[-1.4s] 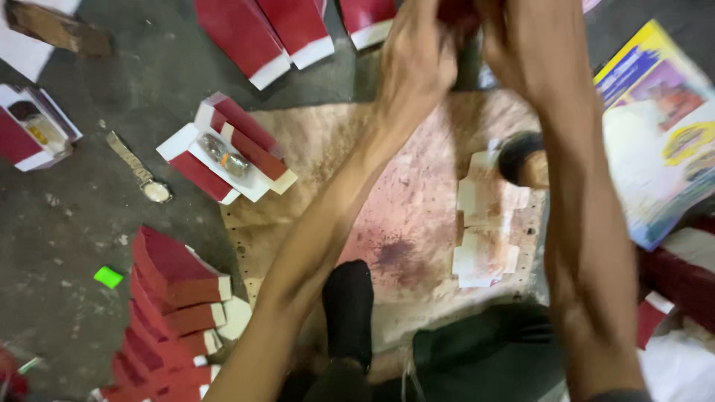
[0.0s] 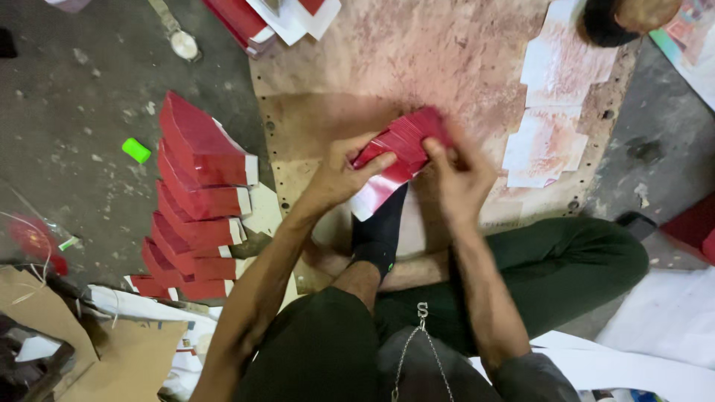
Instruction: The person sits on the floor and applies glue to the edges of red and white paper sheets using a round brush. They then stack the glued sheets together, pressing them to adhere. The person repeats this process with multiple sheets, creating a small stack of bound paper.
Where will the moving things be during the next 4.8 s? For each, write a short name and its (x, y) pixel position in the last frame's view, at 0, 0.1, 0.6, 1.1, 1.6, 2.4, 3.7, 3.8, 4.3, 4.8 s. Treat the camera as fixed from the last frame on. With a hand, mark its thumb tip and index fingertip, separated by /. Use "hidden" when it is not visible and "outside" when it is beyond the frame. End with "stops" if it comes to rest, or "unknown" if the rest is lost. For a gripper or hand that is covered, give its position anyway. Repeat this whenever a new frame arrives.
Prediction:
bunch of red and white paper sheets: (398, 156) (407, 162) (398, 159) (424, 140) (392, 164) (403, 144) (393, 132) (390, 144) (394, 147) (387, 145)
left hand: (396, 162)/(403, 142) (396, 167)/(403, 149) (400, 167)/(408, 144) (403, 162)/(419, 123) (394, 181)/(393, 122) (382, 145)/(386, 131) (385, 135)/(379, 124) (385, 134)/(378, 124) (388, 131)/(379, 126) (382, 142)/(385, 129)
right hand: (427, 140)/(446, 118) (430, 142)/(442, 119) (446, 134)/(448, 107) (474, 152)/(515, 123) (379, 172)/(418, 104) (396, 166)/(453, 105) (412, 164)/(412, 142) (415, 161)/(411, 142) (400, 178)/(414, 154) (400, 168)/(411, 123)

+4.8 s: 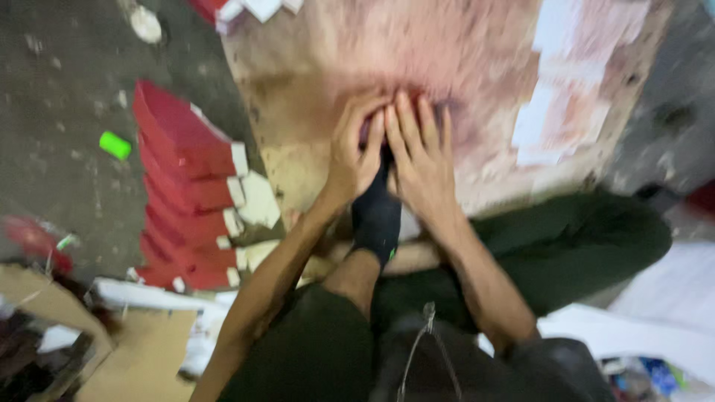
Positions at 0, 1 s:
bunch of red and white paper sheets: (385, 116) (487, 169)
left hand: (381, 113)/(383, 97) (473, 187)/(464, 149)
right hand: (402, 141)/(412, 93) (494, 176)/(515, 153)

